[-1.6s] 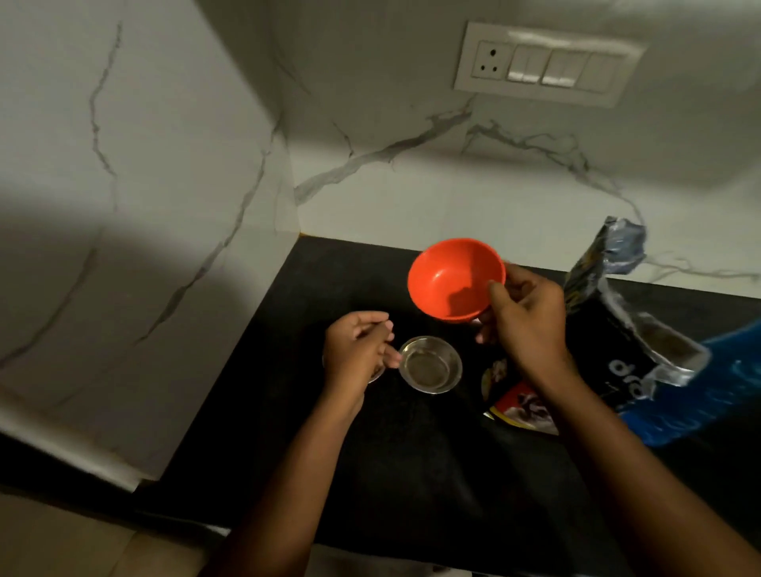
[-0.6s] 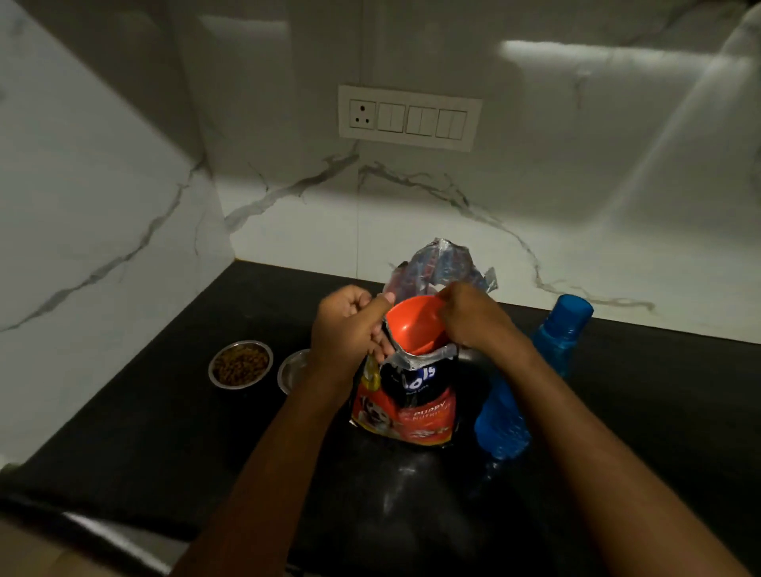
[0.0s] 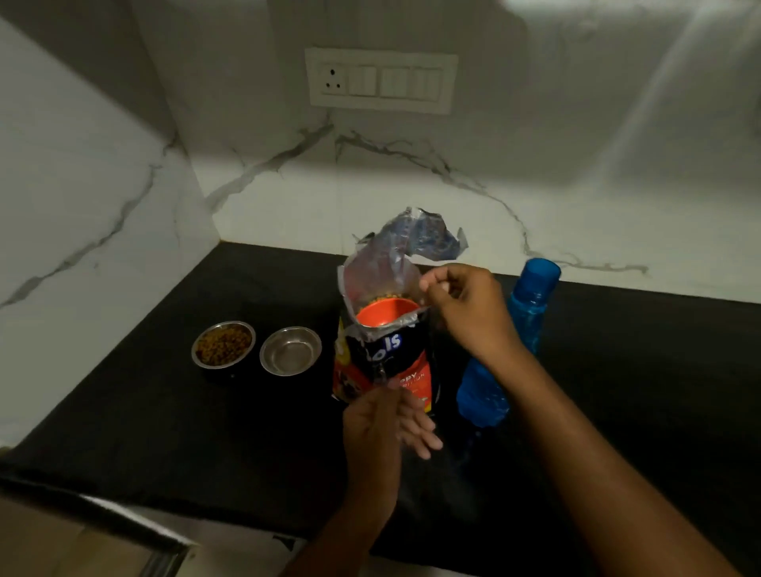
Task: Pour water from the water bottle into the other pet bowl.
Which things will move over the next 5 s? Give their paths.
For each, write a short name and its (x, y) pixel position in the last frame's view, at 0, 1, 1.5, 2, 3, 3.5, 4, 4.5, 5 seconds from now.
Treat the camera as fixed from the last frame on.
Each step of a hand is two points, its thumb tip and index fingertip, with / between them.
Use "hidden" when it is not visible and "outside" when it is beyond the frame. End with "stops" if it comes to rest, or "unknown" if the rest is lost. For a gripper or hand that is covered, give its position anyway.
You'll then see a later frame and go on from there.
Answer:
blue plastic water bottle: (511, 345) (495, 377) (340, 377) (270, 393) (285, 438) (296, 452) (296, 452) (303, 455) (306, 458)
left hand: (392, 383)/(421, 409) (451, 428)/(449, 374) (296, 408)/(302, 397) (262, 368)/(266, 365) stops
right hand: (427, 282)/(419, 288) (450, 409)/(489, 366) (288, 417)/(340, 369) (232, 424)/(290, 358) (258, 447)/(300, 385) (254, 454)/(316, 402) (258, 456)/(307, 410) (262, 457)/(319, 411) (267, 456)/(327, 407)

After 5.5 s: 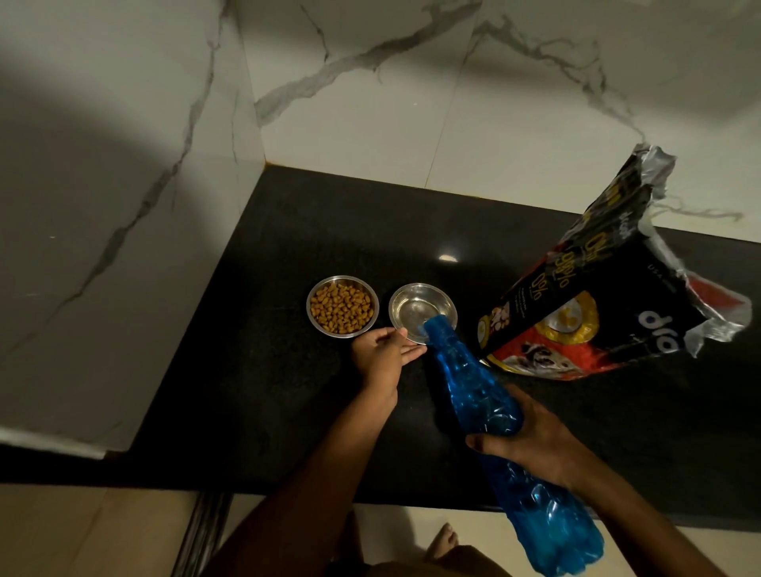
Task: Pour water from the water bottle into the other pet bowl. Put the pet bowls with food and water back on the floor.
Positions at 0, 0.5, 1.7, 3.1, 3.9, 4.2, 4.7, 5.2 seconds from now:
blue plastic water bottle: (507, 440) (505, 439) (594, 407) (723, 316) (695, 334) stops
left hand: (404, 334)/(401, 329) (404, 334)/(401, 329) (514, 380)/(517, 377) (678, 395)/(649, 334) (600, 410)/(601, 383) (489, 393)/(496, 372) (301, 332)/(284, 319) (313, 313)/(308, 304)
right hand: (468, 443)/(498, 378) (467, 443)/(498, 378) (545, 450)/(603, 367) (684, 343)/(722, 285) (629, 406)/(626, 398) (525, 387)/(508, 389) (449, 333)/(462, 316) (448, 315)/(447, 306)

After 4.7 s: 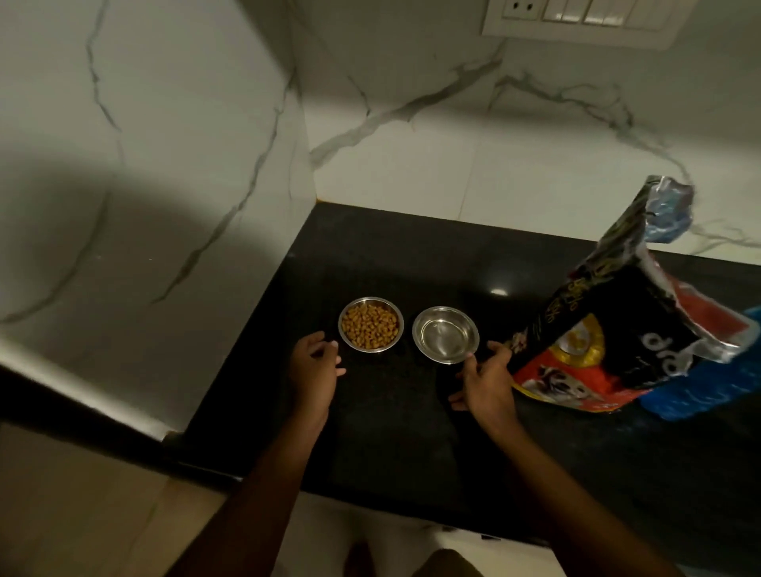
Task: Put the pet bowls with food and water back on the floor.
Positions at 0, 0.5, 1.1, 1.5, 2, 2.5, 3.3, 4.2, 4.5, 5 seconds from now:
steel pet bowl with kibble: (371, 325) (372, 324) (365, 327) (357, 337) (329, 365) (267, 484) outside outside outside outside
steel pet bowl for water: (446, 334) (444, 335) (443, 334) (438, 331) (407, 338) (342, 398) outside outside outside outside
left hand: (331, 344)/(318, 332) (344, 329)/(341, 321) (339, 332)/(336, 322) (329, 343)/(326, 334) (301, 383)/(300, 374) (237, 517)/(242, 509) outside outside outside outside
right hand: (469, 354)/(484, 340) (470, 338)/(471, 330) (467, 342)/(469, 330) (465, 335)/(463, 325) (435, 339)/(428, 327) (368, 386)/(357, 381) outside outside outside outside

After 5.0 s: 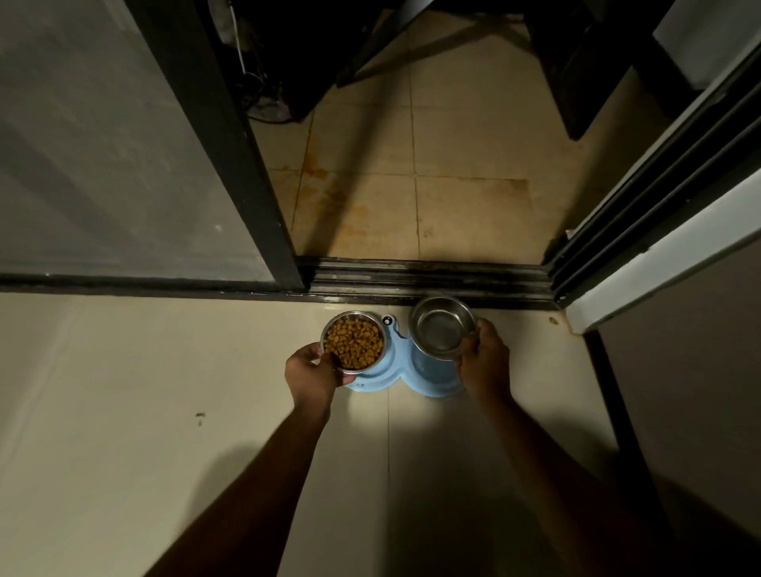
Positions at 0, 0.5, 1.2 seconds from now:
steel pet bowl with kibble: (354, 341) (356, 348) (366, 351)
steel pet bowl for water: (442, 327) (440, 350) (439, 356)
right hand: (472, 335)/(465, 327) (467, 356)/(464, 346) (468, 360)/(464, 343)

